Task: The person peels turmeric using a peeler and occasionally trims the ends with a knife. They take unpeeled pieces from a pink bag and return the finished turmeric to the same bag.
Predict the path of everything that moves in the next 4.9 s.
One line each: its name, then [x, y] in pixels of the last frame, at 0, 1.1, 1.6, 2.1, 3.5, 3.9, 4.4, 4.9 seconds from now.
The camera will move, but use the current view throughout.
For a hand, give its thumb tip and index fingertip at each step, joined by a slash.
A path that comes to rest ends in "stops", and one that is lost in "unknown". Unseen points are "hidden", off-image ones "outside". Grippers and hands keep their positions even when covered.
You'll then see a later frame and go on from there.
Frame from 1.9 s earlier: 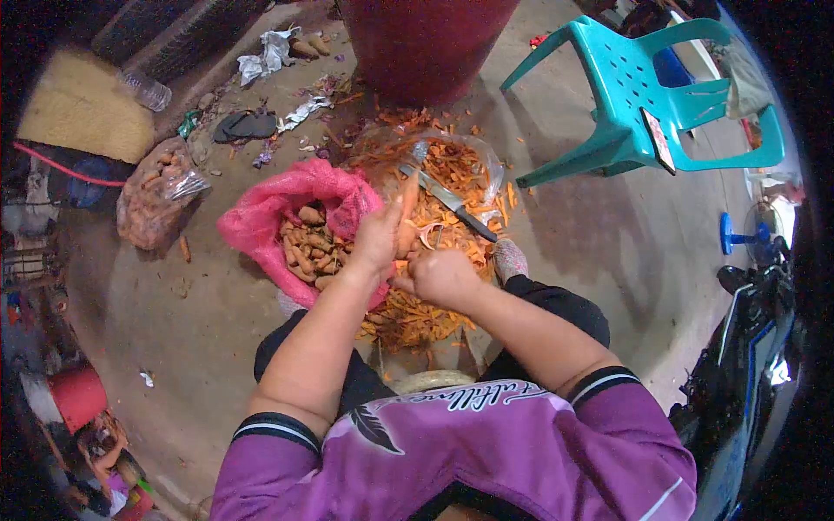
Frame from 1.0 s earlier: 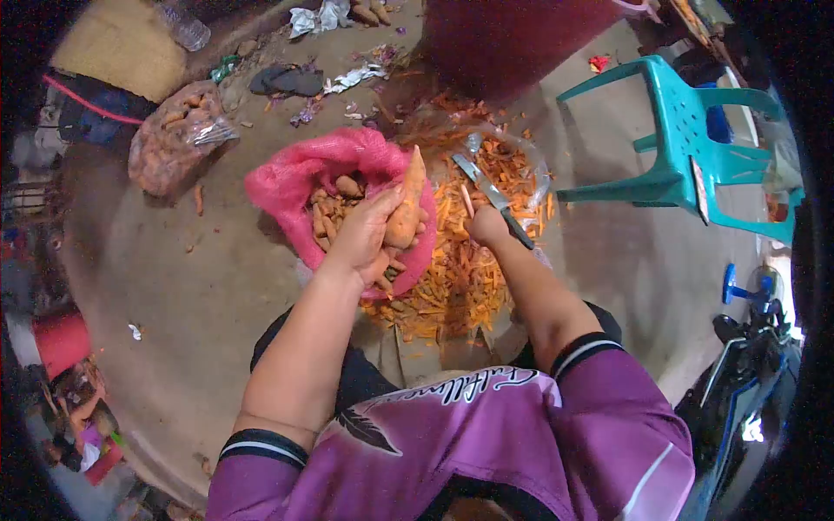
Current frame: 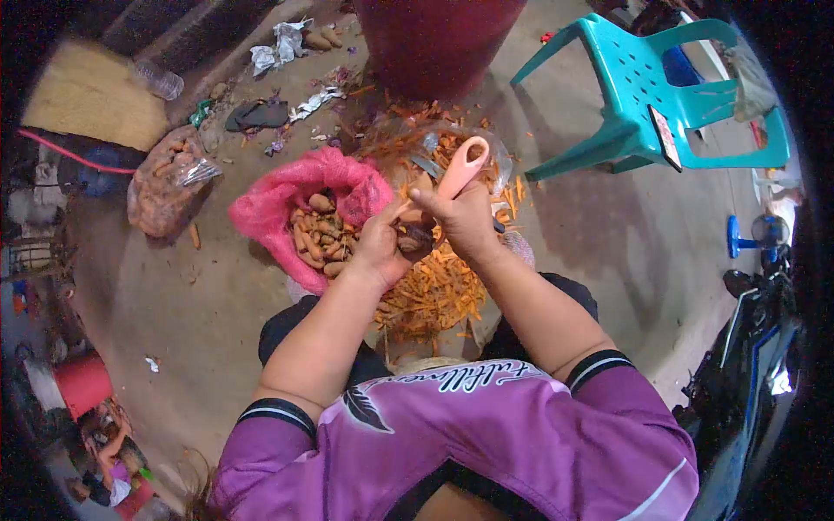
long tapered orange root: [413, 224] [421, 233] [402, 228] [411, 231] [413, 231] [405, 230] [394, 220] [396, 221]
pink peeler: [452, 181] [499, 151] [468, 160] [497, 146] [480, 146] [432, 191] [432, 189] [444, 178]
left hand: [401, 195]/[420, 197] [411, 218]/[434, 230] [394, 211]/[414, 223] [403, 209]/[428, 217] [401, 211]/[422, 221] [394, 211]/[416, 216] [383, 208]/[408, 204] [383, 206]/[409, 204]
right hand: [417, 191]/[432, 197] [484, 135]/[482, 148] [446, 157]/[450, 164] [477, 137]/[478, 148] [461, 156]/[463, 160] [422, 216]/[421, 211] [419, 211]/[417, 205] [427, 198]/[427, 195]

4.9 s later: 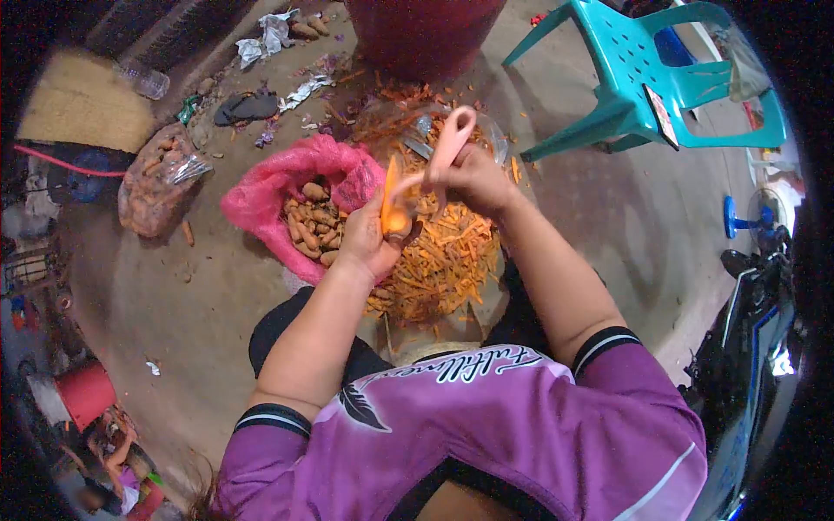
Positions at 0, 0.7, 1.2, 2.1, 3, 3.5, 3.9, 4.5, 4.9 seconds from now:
pink peeler: [443, 155] [447, 147] [452, 144] [480, 122] [455, 141] [490, 119] [437, 161] [447, 149] [437, 163]
left hand: [380, 187]/[406, 184] [391, 186]/[411, 190] [392, 187]/[413, 190] [394, 195]/[415, 204] [390, 191]/[407, 197] [391, 190]/[414, 198] [387, 187]/[405, 192] [392, 187]/[415, 190] [385, 184]/[406, 188]
right hand: [426, 176]/[426, 174] [429, 167]/[438, 170] [433, 164]/[436, 168] [451, 139]/[456, 143] [436, 160]/[440, 161] [465, 132]/[469, 136] [424, 176]/[427, 180] [429, 170]/[433, 173] [419, 195]/[419, 193]

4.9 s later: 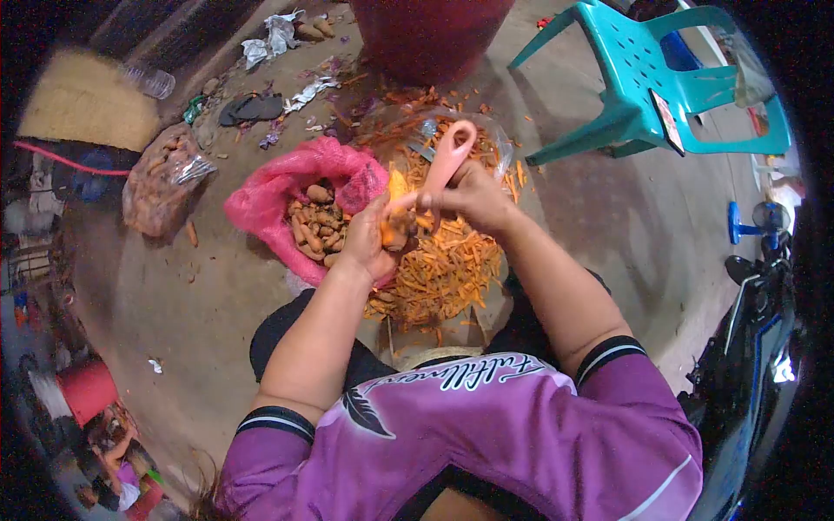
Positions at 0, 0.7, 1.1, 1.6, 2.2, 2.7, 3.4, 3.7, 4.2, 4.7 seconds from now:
long tapered orange root: [395, 208] [396, 214] [399, 212] [396, 213] [406, 215] [406, 218] [415, 222] [417, 221] [407, 219] [408, 215]
pink peeler: [440, 169] [445, 160] [459, 149] [449, 159] [473, 140] [442, 171] [488, 132] [481, 135] [475, 140] [486, 135]
left hand: [388, 189]/[409, 194] [386, 190]/[408, 195] [390, 193]/[414, 199] [389, 191]/[412, 199] [396, 196]/[415, 202] [397, 192]/[419, 199] [410, 207]/[425, 214] [417, 212]/[426, 210] [402, 202]/[417, 206] [398, 196]/[422, 198]
right hand: [422, 202]/[422, 200] [428, 178]/[431, 185] [440, 163]/[443, 169] [434, 178]/[436, 181] [450, 153]/[452, 153] [427, 195]/[430, 195] [464, 135]/[464, 145] [460, 143]/[463, 151] [454, 146]/[452, 158] [457, 147]/[460, 152]

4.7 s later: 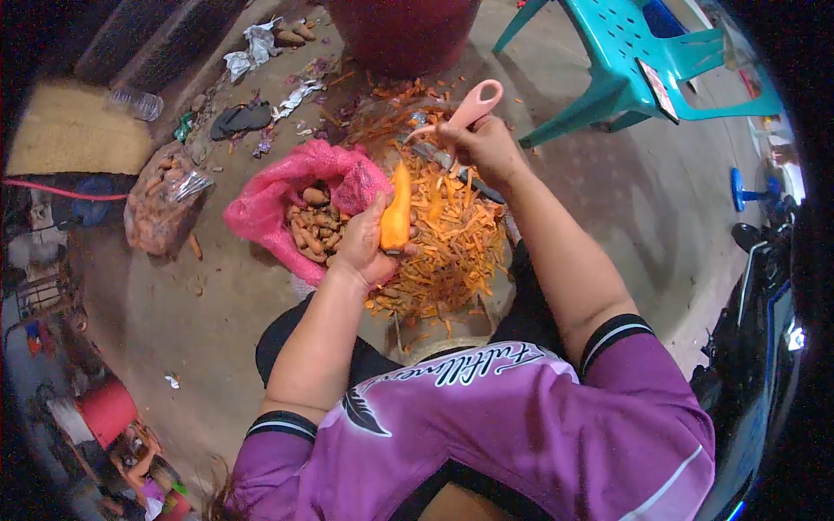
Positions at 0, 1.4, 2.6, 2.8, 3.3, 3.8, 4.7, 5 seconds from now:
long tapered orange root: [396, 210] [398, 217] [377, 212] [385, 220] [374, 230] [372, 242] [402, 217] [412, 221]
pink peeler: [463, 120] [440, 138] [405, 188] stops
black-handled knife: [457, 171] hidden [414, 153] [398, 185] [443, 211] [355, 224] [408, 193] [411, 192]
left hand: [384, 192]/[408, 191] [381, 192]/[405, 209] [384, 223]/[378, 213] [388, 230]/[382, 216] [375, 205]/[381, 214] [358, 207]/[380, 196] [416, 234]/[395, 193] [422, 232]/[407, 215]
right hand: [438, 136]/[442, 140] [425, 152]/[426, 160] [453, 193]/[465, 186] [459, 242]/[472, 229] [467, 251]/[465, 227] [387, 278]/[409, 230] [421, 214]/[423, 220] [414, 238]/[426, 217]

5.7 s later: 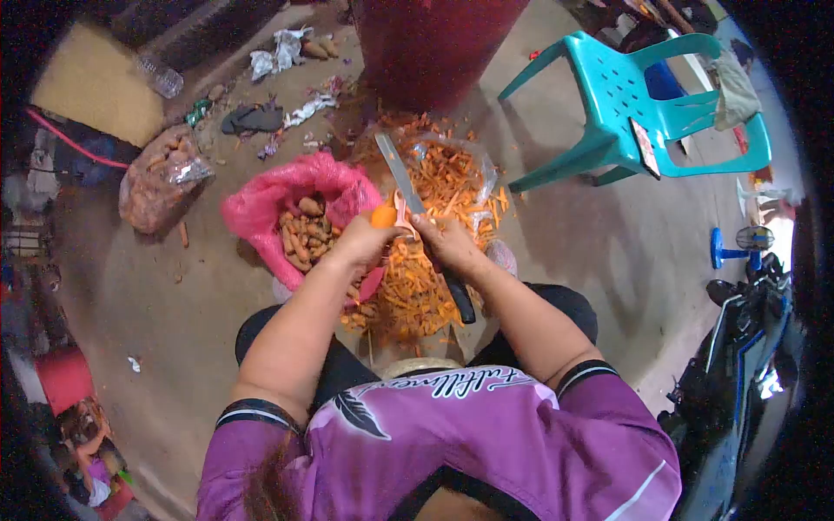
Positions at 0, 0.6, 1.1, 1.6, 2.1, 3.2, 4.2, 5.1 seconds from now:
short orange root: hidden hidden [286, 238] [288, 237] [353, 219] [390, 220] [397, 221] [403, 226]
pink peeler: [401, 215] [401, 215] [401, 215] [399, 204] [441, 193] [412, 183] [421, 184] [455, 172]
black-handled knife: [418, 216] [403, 217] [410, 188] [431, 204] stops
left hand: [406, 228]/[399, 222] [286, 110]/[294, 108] [294, 245]/[288, 243] [302, 245]/[293, 251] [338, 198]/[355, 201] [377, 199]/[398, 205] [388, 203]/[407, 207] [396, 201]/[413, 214]
right hand: [412, 221]/[426, 247] [433, 206]/[438, 230] [442, 222]/[452, 217] [389, 218]/[407, 218] [434, 182]/[430, 200] [404, 185]/[404, 200] [407, 187]/[409, 202] [443, 169]/[443, 181]

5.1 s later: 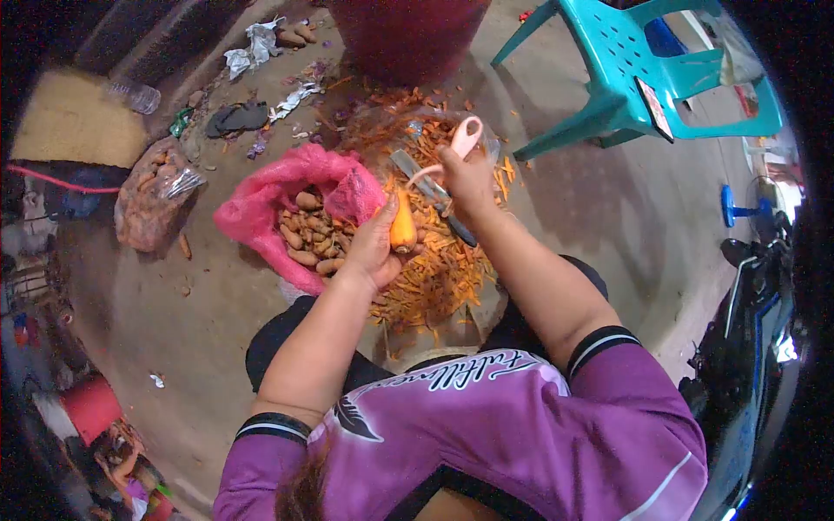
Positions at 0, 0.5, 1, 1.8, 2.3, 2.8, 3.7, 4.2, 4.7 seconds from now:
short orange root: [403, 221] [403, 226] [398, 221] [409, 228] [409, 227] [408, 238] [406, 228] [404, 240] [412, 231]
pink peeler: [453, 154] [458, 153] [450, 156] [462, 152] [456, 155] [431, 170] [449, 155] [422, 175] [452, 156]
left hand: [391, 196]/[413, 207] [393, 203]/[416, 208] [384, 199]/[408, 205] [400, 201]/[418, 209] [398, 204]/[416, 211] [398, 204]/[416, 207] [399, 203]/[417, 205] [398, 204]/[415, 208] [408, 203]/[423, 202]
right hand: [440, 152]/[442, 165] [444, 150]/[443, 163] [439, 153]/[441, 168] [448, 145]/[448, 160] [439, 152]/[440, 165] [415, 174]/[421, 187] [437, 153]/[434, 169] [410, 181]/[413, 194] [440, 153]/[437, 166]

